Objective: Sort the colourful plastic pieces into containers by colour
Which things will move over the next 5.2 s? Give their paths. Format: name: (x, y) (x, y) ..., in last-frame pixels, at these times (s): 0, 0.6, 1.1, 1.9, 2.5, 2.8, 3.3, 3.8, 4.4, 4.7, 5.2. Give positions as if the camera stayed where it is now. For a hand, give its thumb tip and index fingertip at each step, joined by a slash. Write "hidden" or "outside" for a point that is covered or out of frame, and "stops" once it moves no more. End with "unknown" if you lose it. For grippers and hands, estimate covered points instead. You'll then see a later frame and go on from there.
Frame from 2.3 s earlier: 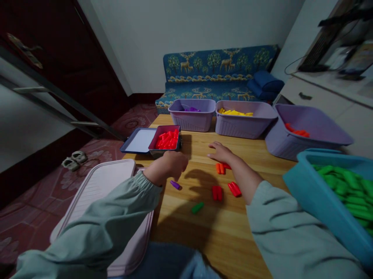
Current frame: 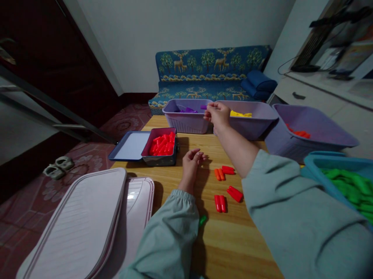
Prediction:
green plastic piece: (203, 221) (203, 221) (203, 221) (203, 221) (203, 221) (203, 221) (203, 221) (203, 221) (203, 221) (203, 221) (197, 226)
red double plastic piece: (228, 170) (228, 170) (227, 170) (222, 173) (207, 159) (201, 157) (204, 160) (209, 173) (203, 163) (200, 159) (187, 155)
red double plastic piece: (235, 194) (235, 194) (235, 194) hidden hidden (210, 163) (212, 169) (214, 176) (205, 166) (201, 162) (186, 158)
red double plastic piece: (221, 204) (221, 204) (221, 204) (221, 204) (221, 204) (221, 204) (221, 204) (221, 203) (221, 155) (201, 155) (189, 151)
left hand: (202, 151)/(199, 151) (204, 152)/(201, 152) (206, 155)/(203, 153) (206, 155)/(203, 153) (213, 158)/(210, 154) (202, 151)/(199, 150) (197, 146)/(207, 150) (213, 183)/(213, 173) (212, 160)/(208, 164) (199, 149)/(206, 153) (186, 143)/(191, 143)
right hand: (208, 107)/(208, 105) (206, 121)/(207, 117) (225, 174)/(223, 169) (220, 178)/(223, 176) (213, 157)/(210, 156) (214, 169)/(208, 160) (213, 156)/(209, 155) (221, 199)/(223, 193) (216, 156)/(218, 154) (209, 156)/(207, 151) (205, 232)/(197, 221)

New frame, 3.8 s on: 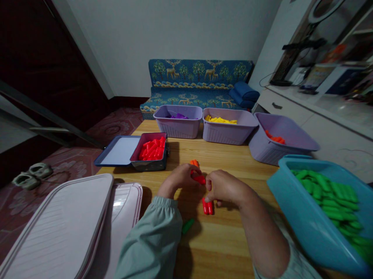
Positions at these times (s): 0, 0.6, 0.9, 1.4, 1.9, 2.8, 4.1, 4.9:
green plastic piece: (188, 226) (188, 226) (188, 226) (184, 229) (209, 152) hidden hidden hidden
red double plastic piece: (197, 177) (192, 167) (189, 163) (176, 159) (181, 162) (183, 164) (182, 164) (187, 169)
red double plastic piece: (202, 180) (194, 170) (190, 166) (175, 163) (180, 164) (182, 166) (181, 167) hidden
red double plastic piece: (208, 206) (209, 160) (190, 160) (178, 156) (184, 158) (184, 160) (185, 158) (197, 163)
left hand: (201, 186)/(201, 176) (200, 164)/(197, 168) (188, 154)/(194, 157) (175, 148)/(180, 147) (182, 152)/(186, 151) (184, 155)/(187, 153) (173, 156)/(181, 150) (185, 155)/(196, 153)
right hand: (208, 201)/(210, 196) (204, 161)/(206, 159) (197, 160)/(195, 156) (192, 235)/(184, 225) (205, 154)/(208, 153) (317, 156)/(300, 146) (192, 179)/(193, 172) (197, 167)/(196, 160)

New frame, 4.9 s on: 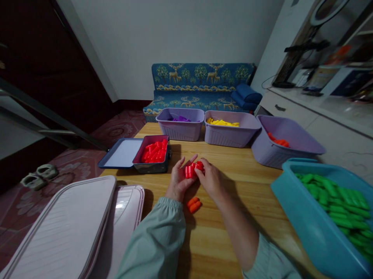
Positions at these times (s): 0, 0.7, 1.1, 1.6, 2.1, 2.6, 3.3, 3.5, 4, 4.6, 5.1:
orange double plastic piece: (194, 205) (194, 205) (194, 205) (194, 205) (194, 205) (191, 203) (213, 162) (220, 154) (226, 147) hidden hidden
red double plastic piece: (189, 172) (186, 171) (188, 171) (188, 171) (154, 155) hidden hidden hidden hidden hidden hidden
red double plastic piece: (198, 166) (194, 168) (202, 162) (195, 165) (156, 152) hidden hidden hidden hidden hidden hidden
left hand: (186, 158)/(198, 155) (183, 156)/(194, 153) (188, 158)/(197, 154) (187, 159)/(195, 155) (152, 146)/(149, 145) unknown
right hand: (198, 170)/(197, 163) (192, 170)/(189, 167) (198, 163)/(197, 158) (205, 159)/(205, 153) (202, 162)/(200, 161) (194, 210)/(190, 195) (207, 168)/(209, 168) (214, 158)/(216, 160) (223, 150)/(222, 154) (248, 134)/(244, 135) (200, 167)/(201, 169)

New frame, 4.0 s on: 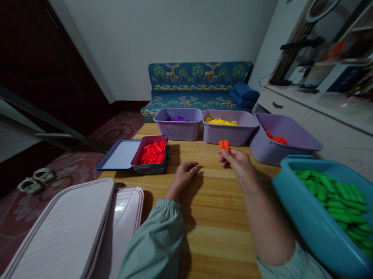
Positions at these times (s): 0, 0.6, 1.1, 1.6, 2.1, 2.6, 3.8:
left hand: (201, 168)/(200, 164) (201, 168)/(200, 165) (198, 168)/(200, 164) (198, 168)/(200, 165) (198, 169)/(200, 167) (200, 173)/(201, 168) (120, 207)/(113, 194)
right hand: (222, 149)/(220, 153) (246, 132)/(242, 134) (199, 167)/(200, 168) stops

